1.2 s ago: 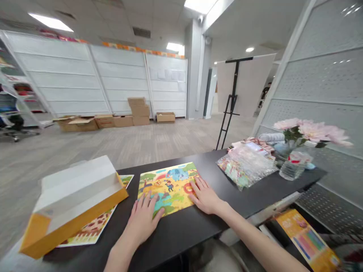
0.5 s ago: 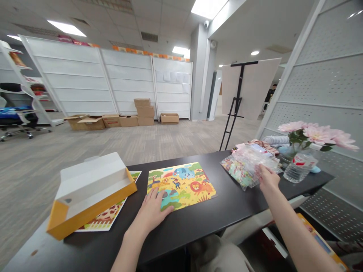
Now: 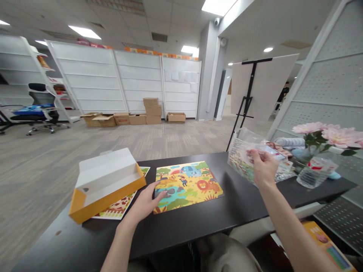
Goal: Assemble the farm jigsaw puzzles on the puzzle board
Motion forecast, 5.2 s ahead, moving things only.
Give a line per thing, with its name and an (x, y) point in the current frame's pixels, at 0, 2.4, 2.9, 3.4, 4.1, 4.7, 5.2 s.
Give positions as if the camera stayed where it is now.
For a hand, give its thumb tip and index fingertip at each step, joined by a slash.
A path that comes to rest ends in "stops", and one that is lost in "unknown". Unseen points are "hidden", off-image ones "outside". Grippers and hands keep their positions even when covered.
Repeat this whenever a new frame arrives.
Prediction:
clear plastic puzzle bag: (250, 156) (171, 186) (168, 186) (169, 185) (171, 187) (167, 185) (166, 182)
left hand: (167, 192)/(165, 183) (160, 180)/(163, 177) (159, 178)/(162, 175) (158, 181)/(160, 176) (161, 179)/(158, 174) (155, 179)/(160, 175) (154, 179)/(156, 175)
right hand: (251, 150)/(251, 152) (166, 181)/(171, 181) (166, 179)/(173, 182) (168, 185)/(175, 185) (172, 185)/(172, 184) (164, 189)/(158, 184) (166, 186)/(166, 182)

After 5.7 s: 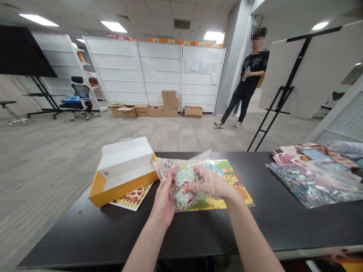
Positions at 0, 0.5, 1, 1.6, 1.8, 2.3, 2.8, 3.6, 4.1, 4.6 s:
clear plastic puzzle bag: (184, 181) (185, 181) (184, 180) (189, 184) (185, 180) (182, 181) (188, 187) (193, 182) stops
handful of green and red jigsaw pieces: hidden hidden hidden (189, 188) (190, 185) (218, 161) (202, 186) hidden hidden hidden
left hand: (173, 175)/(174, 171) (171, 175)/(171, 169) (169, 175)/(169, 169) (178, 174)/(176, 169) (175, 173)/(176, 169) (167, 175)/(167, 169) (167, 174)/(175, 172) (176, 171)/(181, 170) stops
right hand: (187, 185)/(184, 177) (191, 186)/(189, 179) (192, 191)/(190, 185) (187, 195)/(181, 185) (191, 188)/(187, 182) (219, 162)/(217, 159) (201, 185)/(205, 188) (220, 163)/(219, 162) unknown

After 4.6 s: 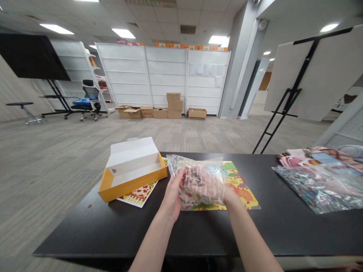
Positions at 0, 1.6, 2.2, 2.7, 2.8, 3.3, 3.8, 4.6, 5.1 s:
clear plastic puzzle bag: (197, 182) (192, 176) (196, 181) (197, 184) (194, 182) (127, 145) (129, 154) (119, 166) (114, 168)
handful of brown and yellow jigsaw pieces: hidden (227, 179) hidden hidden hidden (230, 187) stops
left hand: (184, 171)/(186, 169) (173, 172)/(180, 168) (180, 172)/(184, 172) (183, 172)/(184, 171) (177, 170)/(179, 168) (117, 156)/(117, 154) (128, 162)/(94, 154) (133, 187)/(128, 192) (177, 187)/(171, 177)

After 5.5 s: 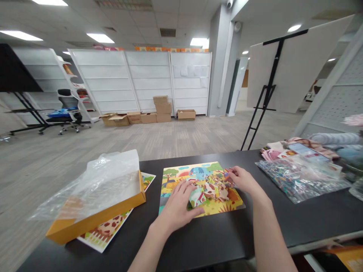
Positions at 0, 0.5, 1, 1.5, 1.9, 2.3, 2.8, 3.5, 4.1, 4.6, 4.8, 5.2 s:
small bunch of reddish jigsaw pieces: (229, 178) (232, 185) (232, 189) stops
pale blue cloud jigsaw piece: hidden hidden hidden hidden hidden hidden hidden hidden (206, 193) (204, 209) stops
left hand: (202, 211)/(197, 190) (195, 210)/(196, 193) (172, 211)/(179, 203) (188, 223)/(183, 202) (183, 221)/(184, 204) (189, 207)/(187, 191) (187, 194)/(186, 190) (190, 199)/(184, 196) (186, 202)/(183, 203) (185, 199)/(186, 189) (189, 200)/(188, 182) (183, 191)/(180, 180)
right hand: (228, 174)/(228, 176) (230, 177)/(232, 176) (194, 196)/(194, 191) (195, 200)/(194, 192) (200, 204)/(197, 196) (197, 191)/(198, 187) (189, 189)/(190, 187) (194, 182)/(198, 188) (202, 192)/(206, 193) (198, 201)/(199, 201) (187, 191)/(187, 193) (187, 187)/(192, 190)

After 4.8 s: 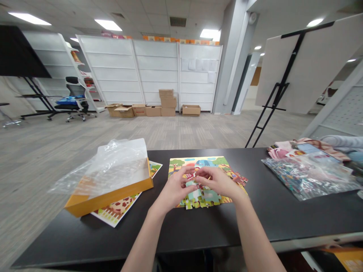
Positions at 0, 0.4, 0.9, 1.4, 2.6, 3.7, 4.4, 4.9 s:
pale blue sky corner piece: hidden (193, 173) (203, 163) (221, 160) stops
pale blue cloud jigsaw piece: (210, 195) (210, 195) (210, 195) (210, 195) (210, 195) (210, 195) (201, 182) (201, 179)
left hand: (198, 186)/(197, 171) (192, 178)/(188, 168) (189, 179)/(189, 170) (188, 184)/(188, 178) (196, 214)/(195, 190) (206, 213)/(207, 189) (197, 189)/(200, 175) (199, 187)/(201, 170)
right hand: (196, 179)/(195, 180) (196, 174)/(200, 178) (209, 163)/(208, 159) (227, 160)/(227, 157) (223, 160)/(221, 157) (220, 188)/(215, 178) (212, 176)/(211, 177) (203, 176)/(202, 174)

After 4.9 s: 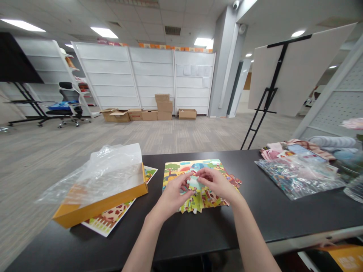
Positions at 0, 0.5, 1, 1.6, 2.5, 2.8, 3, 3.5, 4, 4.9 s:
pale blue cloud jigsaw piece: (195, 183) (192, 178) (193, 181) (197, 163) stops
left hand: (193, 191)/(195, 174) (189, 187)/(189, 172) (189, 188)/(193, 174) (195, 167)/(196, 163) (192, 164)/(192, 160) (190, 194)/(190, 184) (193, 212)/(194, 192) (204, 208)/(202, 191) (217, 206)/(217, 189) (214, 213)/(216, 196)
right hand: (197, 180)/(196, 178) (200, 178)/(199, 175) (200, 184)/(200, 181) (224, 163)/(222, 165) (223, 165)/(221, 167) (221, 167)/(219, 169) (221, 169)/(219, 170) (223, 182)/(221, 182) (232, 179)/(230, 179) (242, 178)/(242, 170)

